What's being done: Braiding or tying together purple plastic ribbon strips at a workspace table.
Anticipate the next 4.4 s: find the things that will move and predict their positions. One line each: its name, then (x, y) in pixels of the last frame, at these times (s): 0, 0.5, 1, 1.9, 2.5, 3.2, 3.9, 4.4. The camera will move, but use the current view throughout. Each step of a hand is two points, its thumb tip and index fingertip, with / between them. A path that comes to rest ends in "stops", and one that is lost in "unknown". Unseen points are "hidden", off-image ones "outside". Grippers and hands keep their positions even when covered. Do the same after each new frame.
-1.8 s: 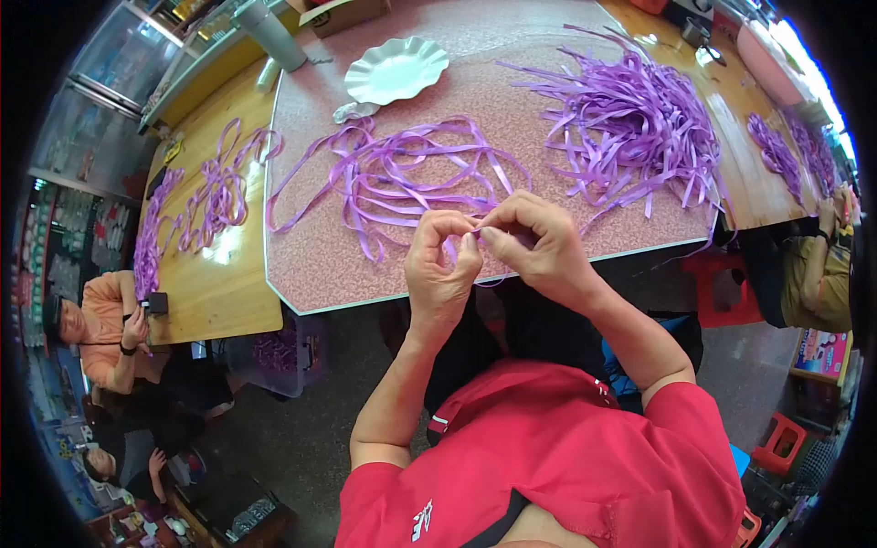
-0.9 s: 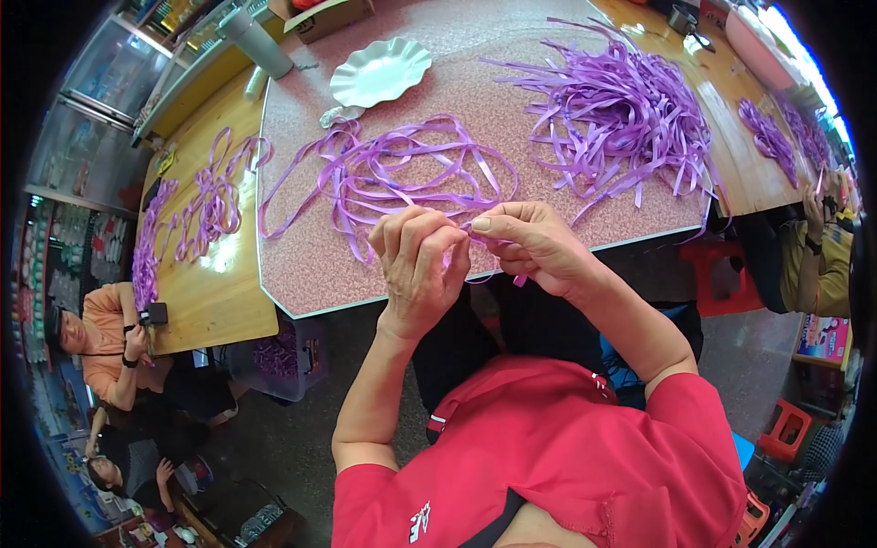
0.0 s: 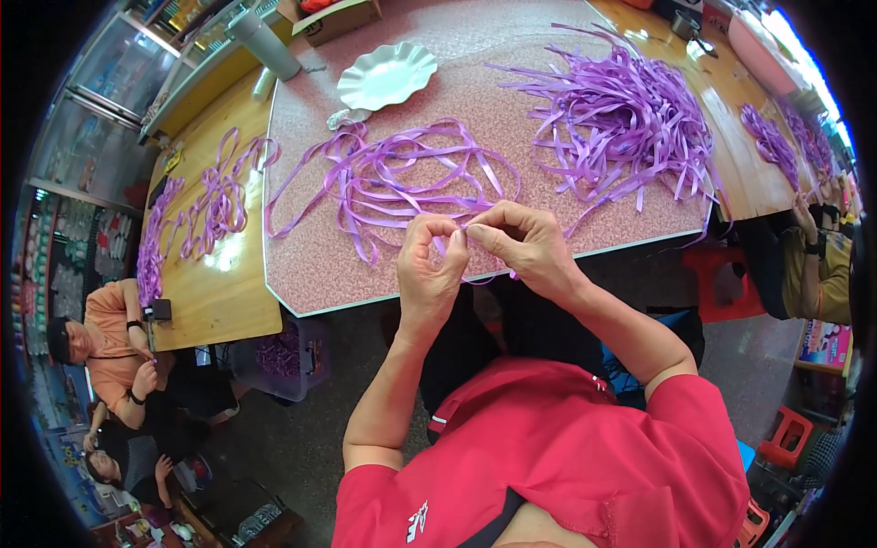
purple ribbon strip: (463, 229) (465, 225) (473, 221) (476, 225) (489, 231) stops
left hand: (464, 236)/(457, 236) (457, 234)/(452, 228) (465, 226)/(469, 207) (468, 229)/(464, 225) (479, 236)/(472, 231) (482, 240)/(472, 234) stops
right hand: (477, 227)/(471, 227) (479, 221)/(479, 232) (484, 215)/(479, 224) (485, 229)/(485, 221) (499, 234)/(493, 226) (494, 234)/(493, 234) stops

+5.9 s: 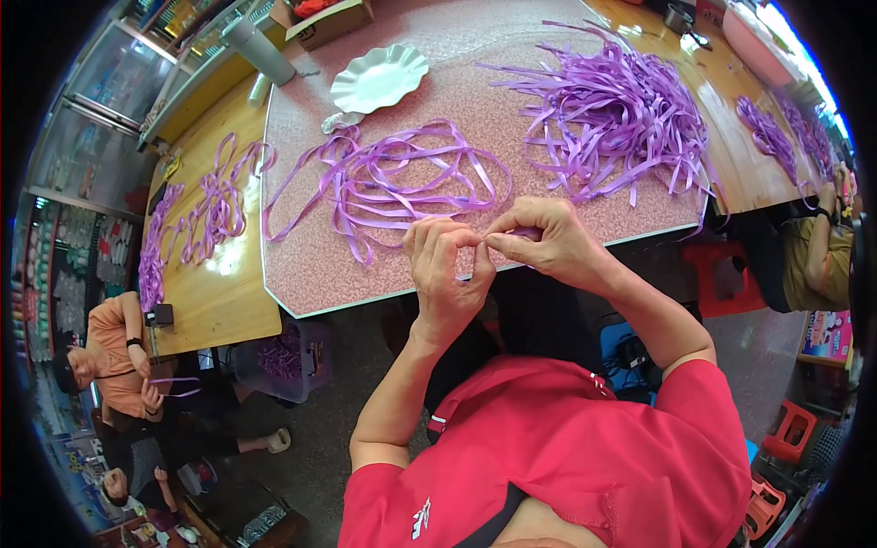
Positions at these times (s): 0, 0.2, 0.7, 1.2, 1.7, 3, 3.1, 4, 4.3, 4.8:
purple ribbon strip: (488, 237) (489, 237) (491, 239) (493, 233) (485, 244) (508, 212) (503, 212) (485, 238) (443, 206) (454, 180)
left hand: (480, 243)/(475, 239) (481, 244)/(476, 240) (485, 243)/(479, 239) (490, 244)/(480, 228) (478, 257)/(471, 245) (352, 223)/(318, 198) (384, 221)/(352, 191) (400, 264)/(402, 256) (263, 266)/(268, 262) (250, 265)/(251, 255)
right hand: (494, 243)/(493, 233) (496, 239)/(494, 233) (505, 242)/(499, 228) (501, 228)/(501, 230) (496, 243)/(502, 245) (600, 202)/(602, 192) (591, 206)/(594, 194) (576, 216)/(572, 220) (636, 167)/(634, 173) (667, 142)/(655, 136)

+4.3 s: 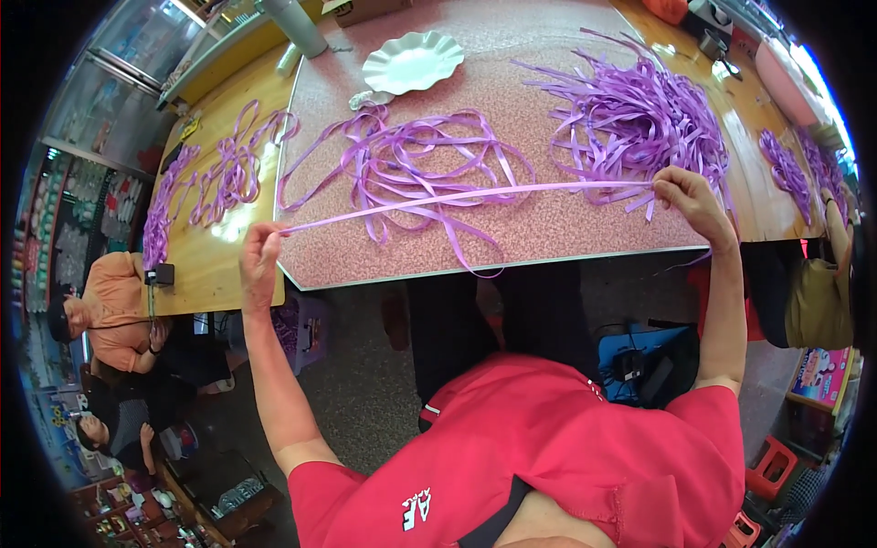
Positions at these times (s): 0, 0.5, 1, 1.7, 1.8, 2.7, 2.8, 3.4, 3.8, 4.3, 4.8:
purple ribbon strip: (466, 196) (478, 172) (484, 222) (467, 221) (460, 221) (505, 222) (532, 221) (518, 220) (514, 221) (520, 222) (519, 227)
left hand: (275, 234)/(280, 231) (260, 232)/(262, 222) (578, 273)/(594, 241) (584, 223)/(597, 186) (573, 215)/(595, 185) (440, 195)/(466, 186) (487, 214)/(508, 206) (518, 232)/(521, 220) (510, 232)/(511, 213) (513, 233)/(514, 220) (515, 238)/(513, 229)
right hand: (657, 185)/(655, 190) (691, 165)/(679, 157) (648, 209)/(634, 187) (593, 234)/(591, 215) (592, 241)/(590, 222) (693, 192)/(686, 167) (617, 197)/(604, 176) (527, 226)/(520, 211) (550, 215)/(534, 190) (534, 223)/(525, 208) (533, 229)/(523, 218)

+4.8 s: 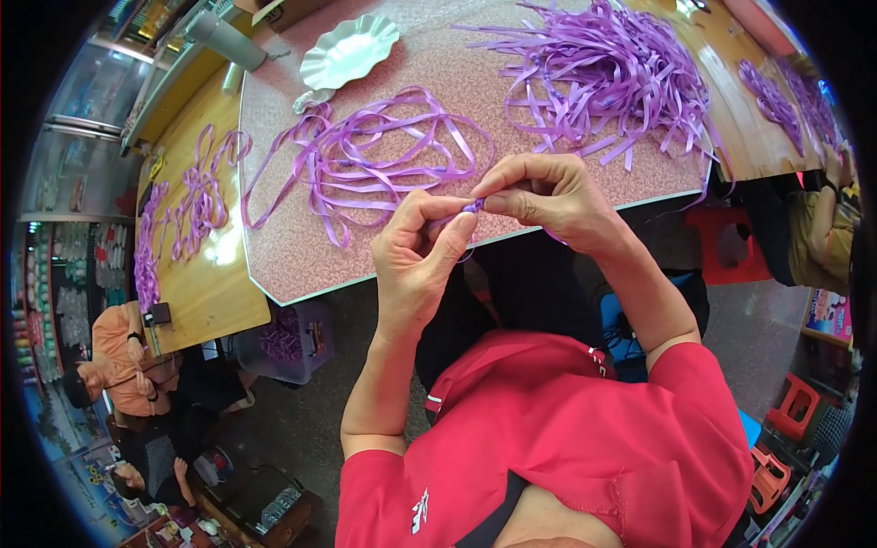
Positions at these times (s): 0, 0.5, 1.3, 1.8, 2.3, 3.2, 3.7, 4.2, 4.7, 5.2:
purple ribbon strip: (474, 205) (471, 204) (469, 209) (474, 215) (483, 227) (481, 219) (462, 213) (407, 214) hidden hidden
left hand: (471, 219)/(468, 209) (468, 219)/(469, 209) (472, 217)/(471, 205) (478, 221)/(472, 210) (485, 233)/(479, 225) (482, 226)/(480, 219) (407, 205)/(399, 200) (366, 182)/(345, 156) (487, 194)/(475, 161) (508, 191)/(501, 161)
right hand: (489, 205)/(477, 193) (490, 188)/(477, 192) (490, 210)/(481, 201) (496, 222)/(493, 207) (507, 225)/(505, 216) (497, 222)/(490, 211) (522, 196)/(512, 183) (575, 117)/(580, 113) (567, 92)/(577, 97) (555, 97)/(569, 102)

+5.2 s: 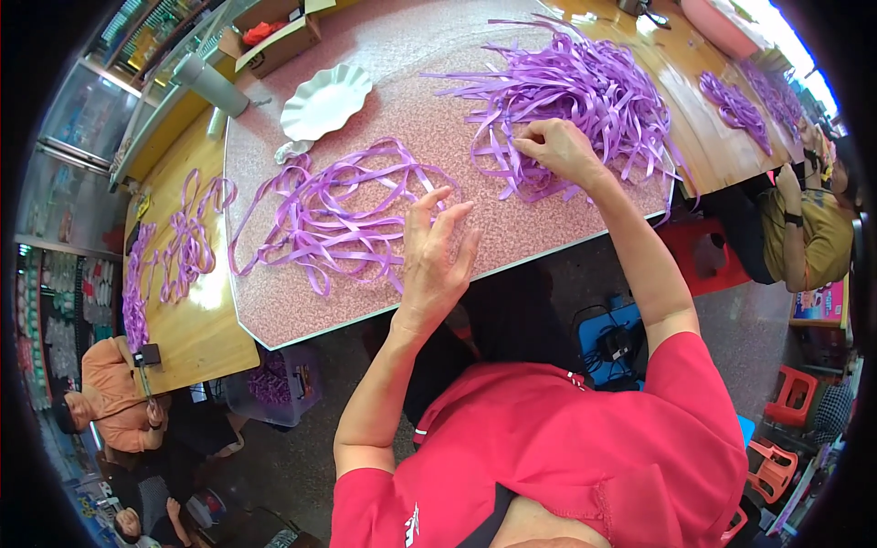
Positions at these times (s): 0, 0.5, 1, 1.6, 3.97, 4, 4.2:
bundle of looped purple ribbons: (343, 210) (343, 210) (343, 210) (343, 210) (206, 281) (187, 283) (172, 273)
purple ribbon strip: hidden (499, 143) (487, 166) (445, 180) (444, 130) (439, 130) (447, 130)
left hand: (475, 234)/(467, 207) (475, 231)/(467, 203) (489, 167)/(472, 129) (355, 237)/(361, 238) (163, 268)/(166, 269) (148, 270)/(151, 270) (126, 271)/(120, 274)
right hand: (518, 138)/(532, 141) (507, 135)/(518, 129) (500, 147)/(496, 143) (551, 129)/(548, 122) (446, 129)/(449, 128) (446, 129)/(449, 128) (453, 130)/(456, 129)

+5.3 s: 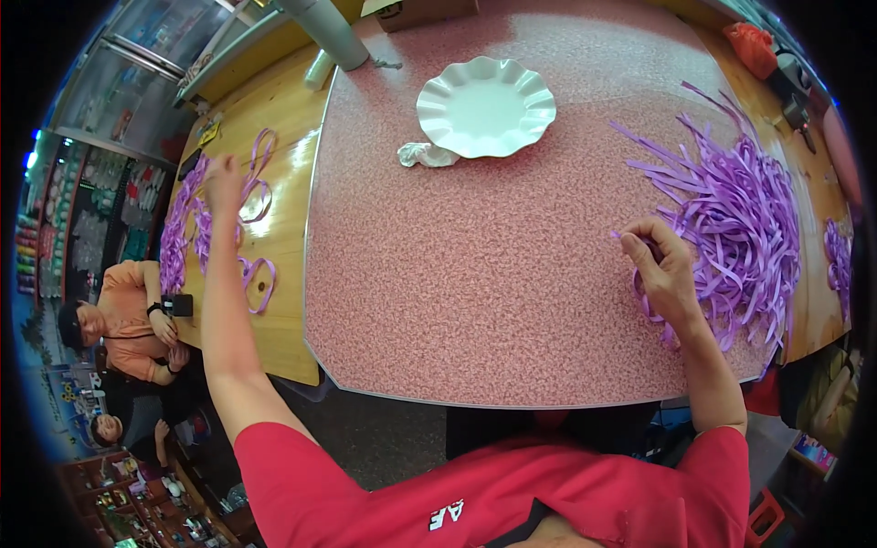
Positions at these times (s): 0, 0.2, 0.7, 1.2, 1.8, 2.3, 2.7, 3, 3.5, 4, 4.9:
bundle of looped purple ribbons: (233, 244) (220, 230) stops
purple ribbon strip: (618, 234) (622, 229) (612, 225) (612, 299) (579, 347) (564, 363) (556, 369) (545, 385) (556, 361) (550, 364) (549, 379)
left hand: (234, 154)/(233, 157) (421, 128)/(409, 107) (509, 170)/(497, 156) (619, 315)/(603, 286) (568, 348)/(562, 336) (556, 373)/(554, 356) (541, 374)/(538, 366) (518, 404)/(517, 401) (542, 378)/(551, 384) (542, 387)/(544, 393) (545, 385)/(541, 375)
right hand: (624, 240)/(625, 243) (629, 229)/(631, 236) (618, 232)/(619, 229) (614, 306)/(620, 294) (592, 360)/(600, 350) (577, 371)/(583, 360) (577, 379)/(582, 364) (577, 380)/(570, 362) (564, 377)/(560, 365) (555, 364)/(549, 361) (565, 383)/(566, 388)

